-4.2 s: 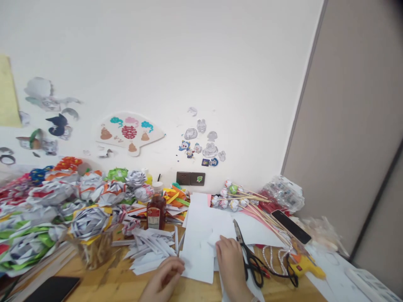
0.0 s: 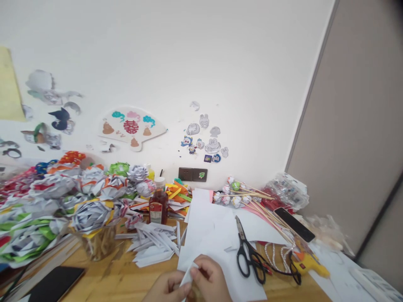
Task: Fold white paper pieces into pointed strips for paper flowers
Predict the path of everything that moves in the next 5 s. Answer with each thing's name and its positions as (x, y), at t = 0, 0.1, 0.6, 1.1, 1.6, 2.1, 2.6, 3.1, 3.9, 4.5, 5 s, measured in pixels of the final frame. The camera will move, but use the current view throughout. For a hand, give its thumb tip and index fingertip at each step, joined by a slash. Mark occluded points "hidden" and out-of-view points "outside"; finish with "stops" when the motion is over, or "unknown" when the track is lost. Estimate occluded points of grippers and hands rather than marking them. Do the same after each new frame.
small white rectangular paper piece: (187, 278) (187, 278) (189, 277) (189, 277) (192, 274) (194, 274) (193, 275) (189, 281) (185, 288) (183, 289) (187, 284)
left hand: (194, 283)/(190, 300) (194, 283)/(190, 300) (194, 281)/(193, 298) (194, 278)/(192, 297) (193, 277)/(195, 290) (193, 280)/(191, 289) (191, 277)/(187, 290) (191, 277)/(184, 290) (189, 272)/(183, 289) (189, 270)/(184, 282) (191, 271)/(184, 285)
right hand: (191, 267)/(191, 279) (191, 267)/(192, 280) (195, 262)/(196, 275) (197, 260)/(199, 272) (205, 250)/(208, 262) (206, 248)/(209, 261) (200, 255)/(203, 267) (193, 267)/(197, 279) (192, 270)/(194, 286) (190, 277)/(192, 293) (195, 269)/(195, 283)

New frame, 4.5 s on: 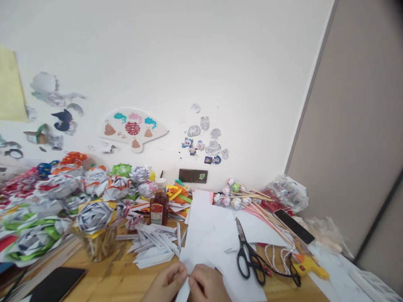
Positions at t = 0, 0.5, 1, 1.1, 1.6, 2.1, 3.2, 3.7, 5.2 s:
small white rectangular paper piece: (184, 290) (187, 285) (194, 274) (195, 271) (193, 270) (181, 260) (182, 260) (182, 264) (191, 260)
left hand: (190, 271)/(184, 283) (192, 272)/(185, 286) (193, 274)/(185, 287) (192, 273)/(187, 287) (188, 267)/(183, 284) (188, 269)/(186, 277) (188, 266)/(189, 265) (189, 266)/(188, 270) (196, 282)/(188, 280)
right hand: (191, 278)/(192, 294) (196, 270)/(195, 284) (209, 251)/(211, 266) (211, 249)/(213, 263) (206, 254)/(202, 246) (196, 262)/(191, 258) (192, 267)/(187, 270) (197, 275)/(187, 273) (194, 278)/(190, 279)

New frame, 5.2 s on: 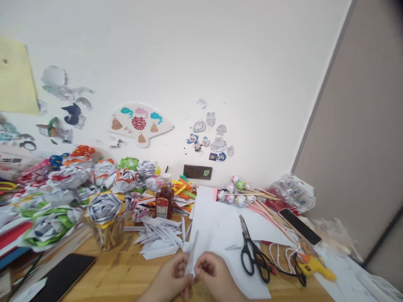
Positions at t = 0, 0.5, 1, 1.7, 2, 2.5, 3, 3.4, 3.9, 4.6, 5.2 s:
small white rectangular paper piece: (196, 253) (198, 251) (198, 251) (198, 252) (197, 253) (190, 267) (193, 276) (195, 276) (195, 278) (194, 281) (194, 288)
left hand: (201, 275)/(193, 272) (201, 274)/(195, 271) (200, 281)/(196, 269) (200, 278)/(195, 270) (196, 274)/(194, 271) (186, 248)/(182, 261) (191, 259)/(186, 273) (194, 262)/(188, 276) (193, 262)/(187, 276) (191, 256)/(189, 273) (195, 267)/(189, 286)
right hand: (199, 271)/(195, 272) (198, 270)/(195, 268) (199, 271)/(195, 266) (200, 270)/(195, 267) (203, 257)/(201, 251) (199, 270)/(201, 277) (198, 269)/(193, 258) (197, 267)/(194, 258) (197, 268)/(194, 259) (199, 270)/(190, 263) (195, 268)/(197, 276)

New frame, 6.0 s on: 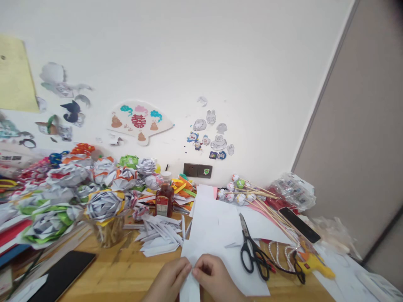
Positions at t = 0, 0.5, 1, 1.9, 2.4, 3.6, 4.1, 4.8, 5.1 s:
small white rectangular paper piece: (190, 287) (192, 284) (191, 284) (191, 286) (189, 283) (189, 270) (183, 259) (193, 251) (195, 252)
left hand: (194, 262)/(186, 281) (194, 262)/(190, 277) (197, 266)/(189, 279) (195, 267)/(188, 279) (192, 260)/(185, 272) (195, 260)/(196, 266) (188, 248)/(188, 257) (193, 258)/(191, 270) (196, 269)/(196, 272)
right hand: (193, 272)/(196, 278) (195, 266)/(200, 272) (195, 267)/(203, 274) (195, 268)/(198, 280) (195, 270)/(200, 282) (203, 252)/(203, 264) (195, 276)/(188, 281) (195, 267)/(193, 271) (197, 267)/(195, 268)

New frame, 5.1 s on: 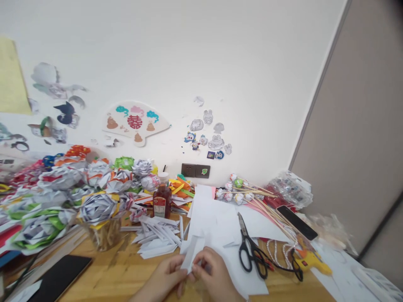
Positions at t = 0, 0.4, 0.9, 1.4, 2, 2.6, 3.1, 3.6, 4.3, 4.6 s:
small white rectangular paper piece: (193, 253) (193, 254) (192, 254) (192, 255) (192, 254) (195, 262) (189, 258) (192, 279) (192, 283) (194, 283)
left hand: (194, 270)/(194, 274) (194, 271)/(197, 272) (196, 270)/(196, 272) (194, 273)/(198, 271) (192, 272)/(197, 268) (192, 272)/(191, 275) (186, 251)/(179, 265) (191, 264)/(187, 275) stops
right hand: (195, 268)/(193, 269) (197, 270)/(193, 267) (196, 271)/(192, 262) (196, 270)/(192, 264) (200, 266)/(194, 260) (212, 244)/(215, 236) (202, 256)/(200, 260) (194, 268)/(190, 256) (197, 265)/(186, 265) (199, 265)/(187, 267)

